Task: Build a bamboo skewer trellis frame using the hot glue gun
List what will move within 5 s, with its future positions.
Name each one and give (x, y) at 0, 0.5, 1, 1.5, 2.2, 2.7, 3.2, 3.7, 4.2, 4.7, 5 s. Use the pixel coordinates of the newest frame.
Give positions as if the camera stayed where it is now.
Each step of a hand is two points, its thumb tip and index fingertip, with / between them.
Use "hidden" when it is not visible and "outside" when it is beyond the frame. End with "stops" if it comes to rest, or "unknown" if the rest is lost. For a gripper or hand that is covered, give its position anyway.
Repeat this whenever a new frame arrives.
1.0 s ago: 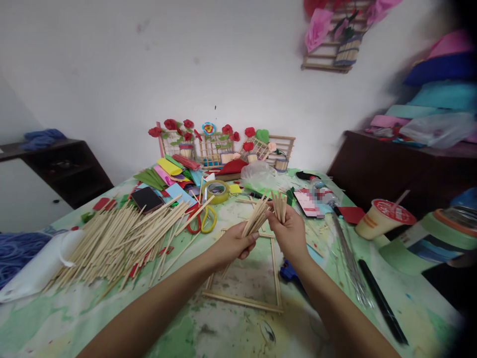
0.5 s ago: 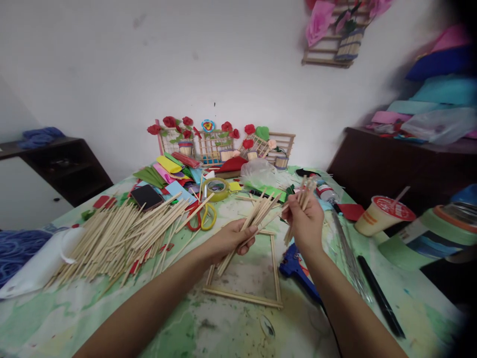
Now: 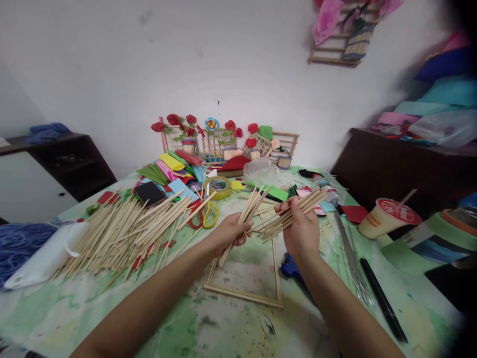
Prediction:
loose bunch of bamboo skewers: (243, 223) (221, 197) (228, 203) (245, 214) (227, 200) (222, 203) (222, 202) (222, 205) (227, 209) (247, 221) (250, 220)
thick bundle of bamboo skewers: (291, 215) (261, 227) (257, 228) (284, 211) (327, 206) (273, 224) (268, 223) (263, 227) (274, 219) (283, 208) (282, 206)
left hand: (256, 220)/(250, 224) (232, 195)/(226, 201) (241, 201)/(234, 209) (247, 221)/(243, 221) (229, 207)/(228, 207) (231, 198)/(232, 200) (232, 199)/(232, 201) (233, 200)/(234, 203) (241, 206)/(240, 208) (260, 227)/(254, 228) (260, 230)/(249, 233)
right hand: (297, 196)/(293, 202) (255, 216)/(256, 216) (249, 218)/(250, 222) (269, 207)/(268, 203) (316, 192)/(312, 200) (263, 215)/(262, 221) (261, 211)/(263, 214) (256, 214)/(257, 220) (265, 207)/(266, 213) (269, 206)/(268, 199) (270, 207)/(271, 209)

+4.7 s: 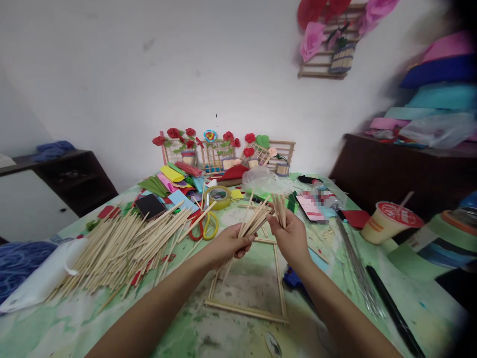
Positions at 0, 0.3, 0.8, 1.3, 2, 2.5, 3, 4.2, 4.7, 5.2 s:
loose bunch of bamboo skewers: (246, 231) (249, 229) (225, 218) (218, 212) (218, 213) (220, 213) (227, 215) (166, 222) hidden hidden
thick bundle of bamboo skewers: (281, 216) (280, 214) (323, 209) (259, 239) (257, 241) (256, 240) (257, 240) (253, 242) (349, 266) (369, 289)
left hand: (259, 236)/(254, 237) (259, 240)/(249, 243) (235, 216)/(234, 219) (227, 209)/(227, 213) (228, 209)/(229, 213) (231, 211)/(232, 214) (236, 216)/(237, 220) (173, 217)/(168, 213) (179, 209)/(176, 207) (215, 213)/(215, 211)
right hand: (268, 214)/(266, 207) (268, 215)/(270, 217) (309, 197)/(308, 206) (250, 226)/(253, 230) (249, 228)/(251, 232) (248, 227)/(250, 234) (248, 228)/(250, 235) (245, 230)/(247, 239) (315, 262)/(319, 263) (324, 280)/(329, 284)

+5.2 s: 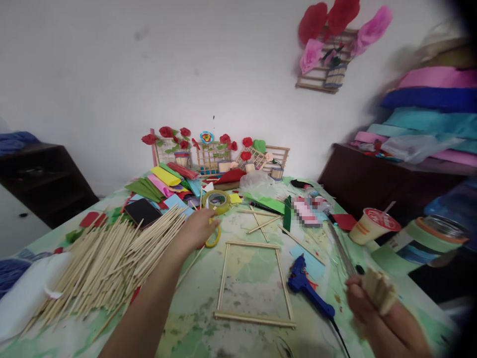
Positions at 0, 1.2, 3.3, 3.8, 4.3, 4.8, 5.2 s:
thick bundle of bamboo skewers: (378, 294) (268, 242) (262, 233) (254, 247) (232, 237) (211, 232) (208, 231)
pair of bamboo skewers: hidden hidden hidden (268, 249) (278, 243) (292, 237) (292, 238)
red and yellow scissors: (211, 234) (211, 234) (211, 234) (211, 234) (211, 234) (193, 222) (187, 220)
left hand: (221, 222)/(221, 219) (272, 251)/(268, 254) (265, 248)/(258, 250) (253, 261)/(245, 262) (240, 245)/(235, 251) (213, 236)/(213, 236) (208, 234)/(207, 235)
right hand: (339, 288)/(340, 291) (281, 227)/(281, 235) unknown

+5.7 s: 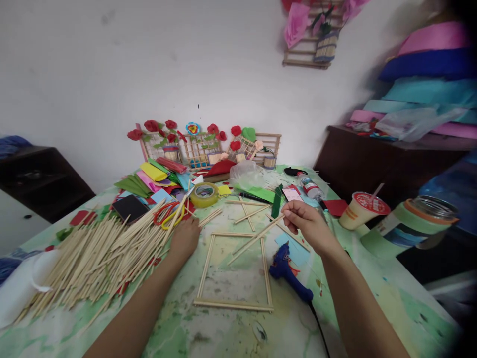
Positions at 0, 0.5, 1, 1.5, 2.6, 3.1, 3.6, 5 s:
pair of bamboo skewers: (257, 238) (258, 240) (245, 257) (224, 262) (239, 253) (230, 259) (206, 229) (216, 230)
blue hot glue gun: (286, 271) (286, 271) (286, 271) (286, 271) (314, 249) (270, 258) (279, 245) (275, 249)
left hand: (200, 227)/(198, 224) (197, 228)/(196, 229) (240, 249)/(246, 250) (235, 245)/(233, 246) (240, 258)/(242, 262) (238, 251)/(233, 250) (214, 231)/(212, 231) (218, 236)/(218, 238)
right hand: (283, 211)/(284, 214) (280, 214)/(283, 217) (263, 230)/(262, 233) (273, 240)/(273, 237) (304, 262)/(316, 255) (263, 269)/(261, 265) (273, 249)/(268, 252) (271, 253)/(265, 259)

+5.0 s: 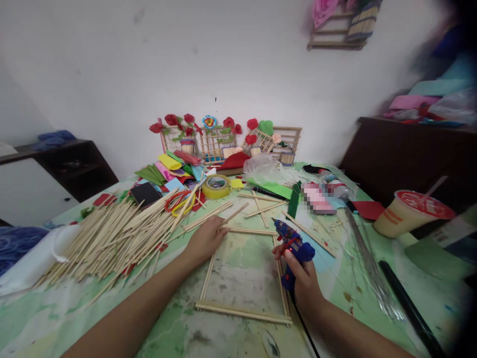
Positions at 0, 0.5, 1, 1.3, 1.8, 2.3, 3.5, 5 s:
pair of bamboo skewers: (225, 221) (232, 249) (235, 255) stops
left hand: (227, 227)/(227, 230) (246, 242)/(243, 246) (247, 245)/(246, 249) stops
right hand: (287, 250)/(280, 257) (285, 256)/(278, 258) (284, 255)/(276, 263) (283, 251)/(275, 261) (281, 252)/(275, 262) (280, 253)/(275, 265) (282, 249)/(278, 266) (281, 249)/(279, 267)

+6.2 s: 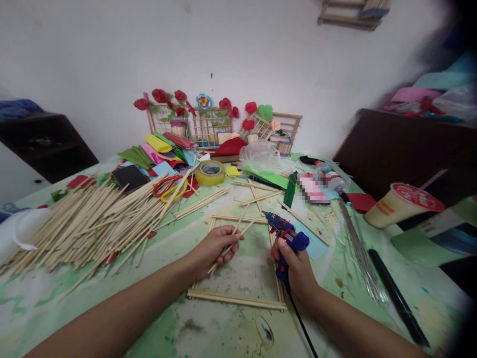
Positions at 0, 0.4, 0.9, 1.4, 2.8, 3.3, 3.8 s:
pair of bamboo skewers: (230, 244) (229, 244) (229, 243) (228, 243) (219, 230) (221, 226) (223, 232)
blue hot glue gun: (286, 234) (285, 235) (285, 236) (283, 236) (283, 239) (279, 245) (272, 257)
left hand: (244, 235)/(240, 239) (244, 234)/(240, 239) (243, 234)/(240, 239) (244, 233)/(239, 239) (229, 214)/(228, 218) (228, 214)/(229, 217) (234, 218)/(230, 222)
right hand: (279, 238)/(278, 257) (277, 240)/(278, 258) (276, 241)/(278, 258) (274, 242)/(276, 260) (281, 249)/(272, 251) (278, 256)/(268, 260) (269, 276)/(265, 274)

